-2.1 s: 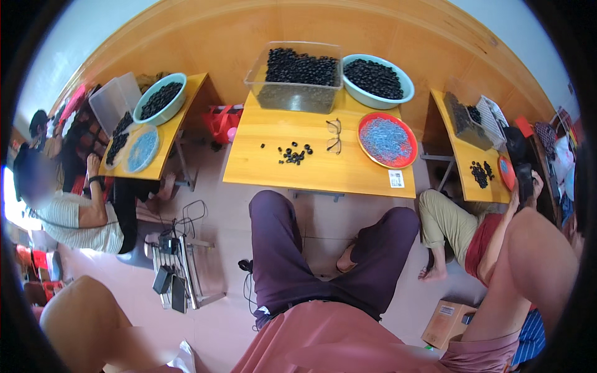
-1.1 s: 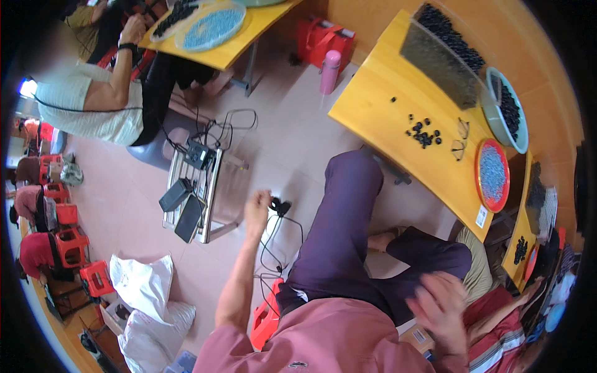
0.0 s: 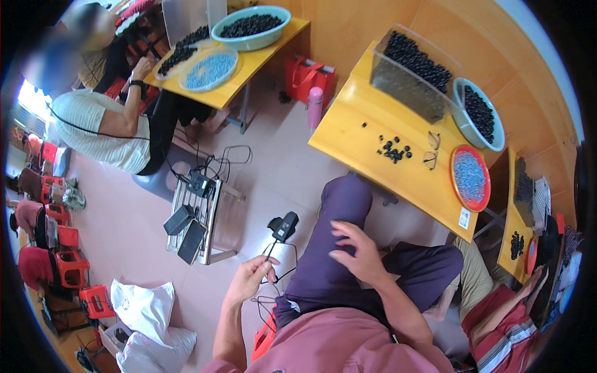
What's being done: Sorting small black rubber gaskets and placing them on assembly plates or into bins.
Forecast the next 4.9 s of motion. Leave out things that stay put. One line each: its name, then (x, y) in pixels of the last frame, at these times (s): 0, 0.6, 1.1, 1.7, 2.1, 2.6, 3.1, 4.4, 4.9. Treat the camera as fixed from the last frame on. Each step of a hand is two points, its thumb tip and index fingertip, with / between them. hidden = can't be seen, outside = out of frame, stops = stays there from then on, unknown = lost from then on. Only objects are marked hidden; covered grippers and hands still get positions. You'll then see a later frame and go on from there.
black wrist camera with strap and cable: (284, 227) (362, 230) (386, 234) (363, 240) (352, 232) (364, 234) (350, 228) hidden hidden
left hand: (269, 263)/(277, 265) (313, 263)/(317, 254) (372, 244)/(377, 239) (351, 240)/(342, 236) (326, 242)/(331, 244) (342, 254)/(341, 249) (333, 239)/(335, 225) (348, 179)/(331, 149) (375, 189)/(380, 156)
right hand: (334, 250)/(334, 229) (361, 237)/(367, 218) (385, 237)/(395, 222) (368, 234)/(372, 230) (359, 243)/(367, 226) (360, 257)/(372, 250) (349, 252)/(357, 242) (358, 257)/(365, 247) (352, 265)/(362, 261)

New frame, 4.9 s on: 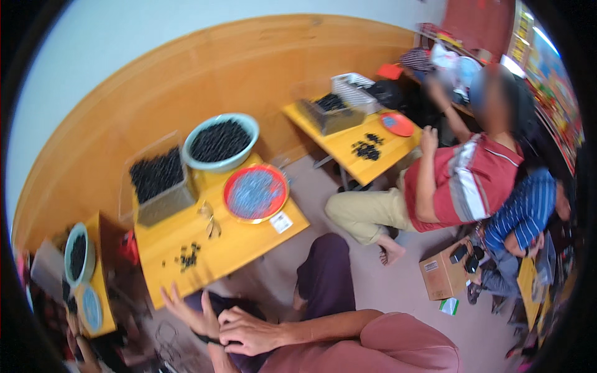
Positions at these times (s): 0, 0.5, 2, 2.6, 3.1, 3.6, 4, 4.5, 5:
black wrist camera with strap and cable: hidden (205, 355) (218, 347) (223, 346) hidden hidden hidden hidden hidden
black wrist camera with strap and cable: hidden hidden hidden hidden (354, 324) (354, 324) (355, 325) (365, 317) (364, 296)
left hand: (201, 294)/(172, 284) (167, 292)/(172, 288) (147, 288)/(174, 295) (172, 292)/(191, 296) (207, 309)/(205, 308) (212, 333)/(210, 318) (216, 334)/(213, 319) (253, 331)/(249, 317) (347, 319)/(346, 298)
right hand: (229, 351)/(230, 344) (230, 368)/(220, 361) (223, 352)/(222, 338) (229, 354)/(229, 338) (347, 285)/(346, 280) (355, 342)/(357, 331) (355, 340)/(357, 331) (365, 331)/(366, 328) (365, 307)/(368, 296)

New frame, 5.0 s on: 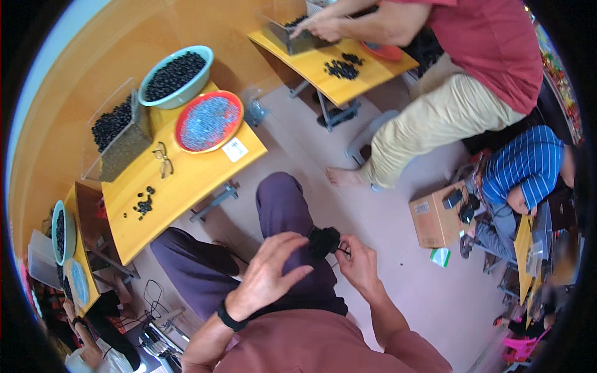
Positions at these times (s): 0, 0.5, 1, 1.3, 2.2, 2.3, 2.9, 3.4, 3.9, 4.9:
black wrist camera with strap and cable: (324, 242) (164, 249) (139, 254) (162, 241) (225, 237) (222, 236) (216, 269) (212, 260) (226, 264) (219, 261)
left hand: (308, 269)/(304, 241) (243, 263)/(239, 255) (216, 268)/(206, 256) (234, 256)/(214, 242) (264, 265)/(256, 258) (263, 266)/(256, 258) (289, 284)/(287, 274) (270, 264)/(270, 253) (294, 268)/(293, 249) (270, 253)/(275, 235)
right hand: (339, 251)/(341, 238) (259, 258)/(247, 251) (225, 258)/(197, 255) (226, 237)/(207, 223) (234, 236)/(234, 197) (234, 236)/(240, 191) (234, 204)/(245, 182) (245, 179)/(236, 182) (242, 172)/(238, 176) (176, 201)/(171, 198)

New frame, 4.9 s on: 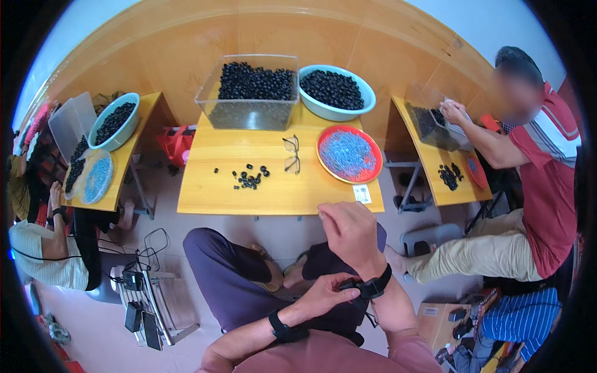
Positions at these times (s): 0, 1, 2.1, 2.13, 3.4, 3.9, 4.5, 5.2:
eyeglasses: (292, 155) (293, 162) (331, 242) (337, 243) hidden hidden hidden hidden
left hand: (358, 292)/(362, 279) (268, 236)/(269, 231) (264, 237)/(259, 231) (264, 237)/(257, 231) unknown
right hand: (327, 211)/(326, 206) (305, 172)/(310, 168) (375, 249)/(373, 243) (381, 249)/(379, 243) (475, 340)/(481, 348) unknown

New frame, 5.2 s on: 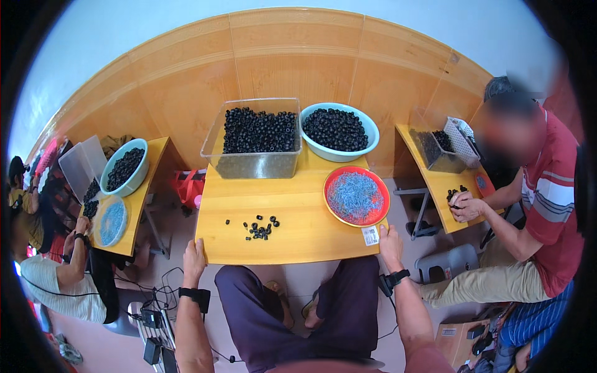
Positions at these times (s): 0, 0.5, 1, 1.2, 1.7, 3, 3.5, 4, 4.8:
left hand: (199, 238)/(201, 243) (200, 238)/(189, 226) outside outside outside (235, 338)/(236, 334) (225, 330)/(225, 326) (153, 285)/(150, 281) (210, 256)/(206, 242)
right hand: (382, 225)/(386, 226) (392, 217)/(397, 218) (383, 305)/(384, 297) (368, 316)/(368, 306) (371, 319)/(369, 314) (363, 317)/(363, 313) (364, 310)/(363, 307) (393, 267)/(393, 251) (378, 292)/(379, 273)

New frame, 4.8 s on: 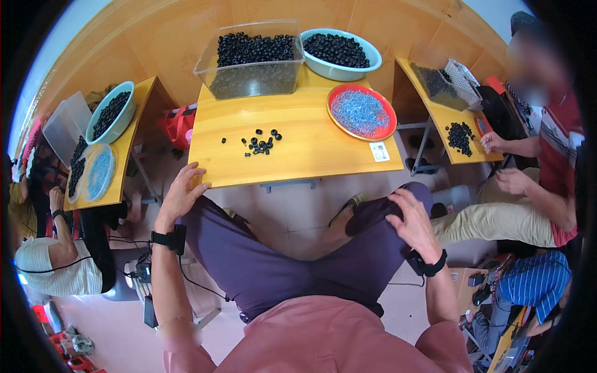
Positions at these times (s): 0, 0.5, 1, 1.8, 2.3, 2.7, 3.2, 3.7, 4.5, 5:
red plate of small blue parts: (361, 112) (361, 112) (361, 112) (361, 112) (361, 112) (361, 112) (361, 112) (361, 112) (339, 105) (338, 106)
left hand: (206, 186)/(201, 172) (208, 189)/(204, 170) (235, 169)/(215, 139) (298, 140)/(284, 113) (279, 156)/(272, 128) (276, 161)/(256, 133) (277, 159)/(248, 131) (275, 158)/(249, 130) (270, 156)/(251, 124) (261, 165)/(252, 148)
right hand: (391, 218)/(392, 197) (375, 218)/(375, 200) (353, 197)/(357, 170) (328, 199)/(326, 174) (289, 149)/(291, 130) (272, 149)/(269, 130) (268, 137)/(259, 130) (297, 133)/(295, 119) (344, 142)/(340, 134) (282, 158)/(279, 147)

